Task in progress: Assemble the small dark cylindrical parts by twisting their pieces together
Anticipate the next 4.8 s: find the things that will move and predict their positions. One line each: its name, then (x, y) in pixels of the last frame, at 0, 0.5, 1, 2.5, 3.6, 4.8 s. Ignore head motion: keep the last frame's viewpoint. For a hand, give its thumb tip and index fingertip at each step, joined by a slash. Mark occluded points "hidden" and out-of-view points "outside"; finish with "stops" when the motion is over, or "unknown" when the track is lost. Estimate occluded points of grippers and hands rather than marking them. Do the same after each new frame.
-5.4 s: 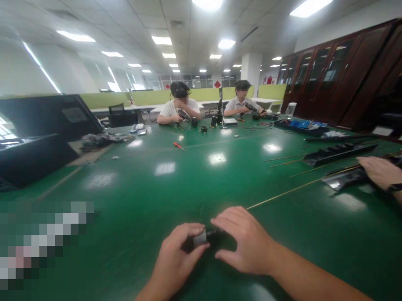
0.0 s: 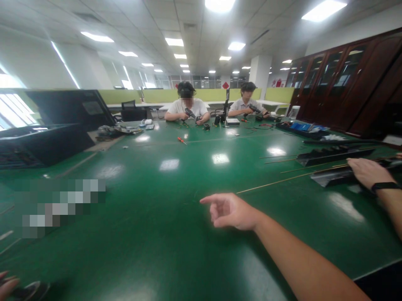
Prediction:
small dark cylindrical part with silver band: hidden hidden (145, 212) (198, 221) (195, 220) (192, 216)
right hand: (213, 232)/(200, 204) (213, 231)/(202, 210) (210, 220)/(205, 207) (206, 224)/(205, 224) (208, 222)/(207, 222) (211, 216)/(211, 216)

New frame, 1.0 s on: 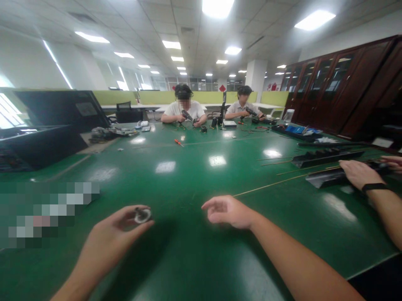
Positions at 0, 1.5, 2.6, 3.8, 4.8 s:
small dark cylindrical part with silver band: (142, 216) (196, 224) (193, 224) (190, 219) (123, 230)
left hand: (162, 220)/(157, 209) (199, 229)/(198, 221) (196, 228)/(195, 219) (193, 225)/(193, 214) (131, 237)/(127, 227)
right hand: (208, 223)/(203, 210) (204, 227)/(203, 227) (206, 225)/(205, 225) (209, 219)/(209, 218) (214, 215)/(212, 214)

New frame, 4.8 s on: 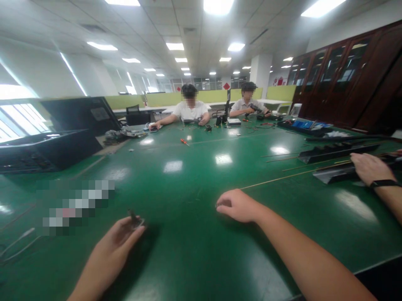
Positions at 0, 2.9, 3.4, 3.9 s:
right hand: (218, 209)/(216, 209) (209, 239)/(205, 226) (210, 241)/(204, 226) (210, 236)/(204, 217)

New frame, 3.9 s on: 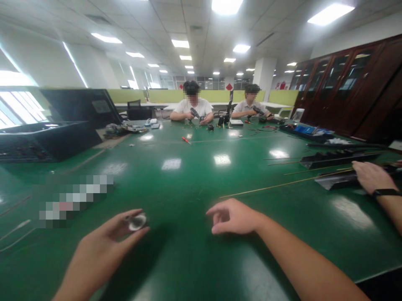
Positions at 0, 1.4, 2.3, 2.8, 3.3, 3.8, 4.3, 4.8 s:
small dark cylindrical part with silver band: (137, 222) (204, 217) (205, 218) (204, 217) (204, 216) (203, 215) (200, 213) (199, 211)
left hand: (160, 224)/(154, 212) (206, 221)/(209, 212) (208, 223)/(210, 215) (207, 222)/(209, 214) (207, 220)/(209, 212) (206, 219)/(207, 210) (204, 217)/(205, 208) (202, 215)/(203, 206)
right hand: (212, 236)/(206, 217) (215, 226)/(212, 215) (214, 222)/(212, 220) (215, 222)/(213, 219) (215, 221)/(214, 218) (217, 217)/(216, 216) (219, 215)/(217, 214) (220, 213)/(219, 212)

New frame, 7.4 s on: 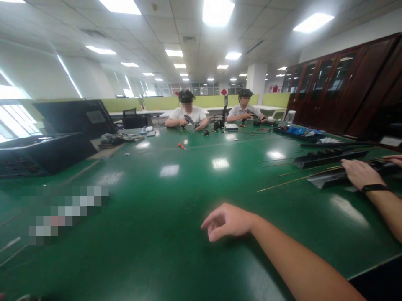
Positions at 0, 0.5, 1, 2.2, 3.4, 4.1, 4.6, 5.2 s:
right hand: (211, 246)/(201, 232) (211, 247)/(201, 233) (210, 231)/(204, 217) (210, 226)/(208, 224) (208, 224)/(212, 230) (209, 223)/(211, 227) (210, 223)/(211, 226) (211, 222)/(210, 223)

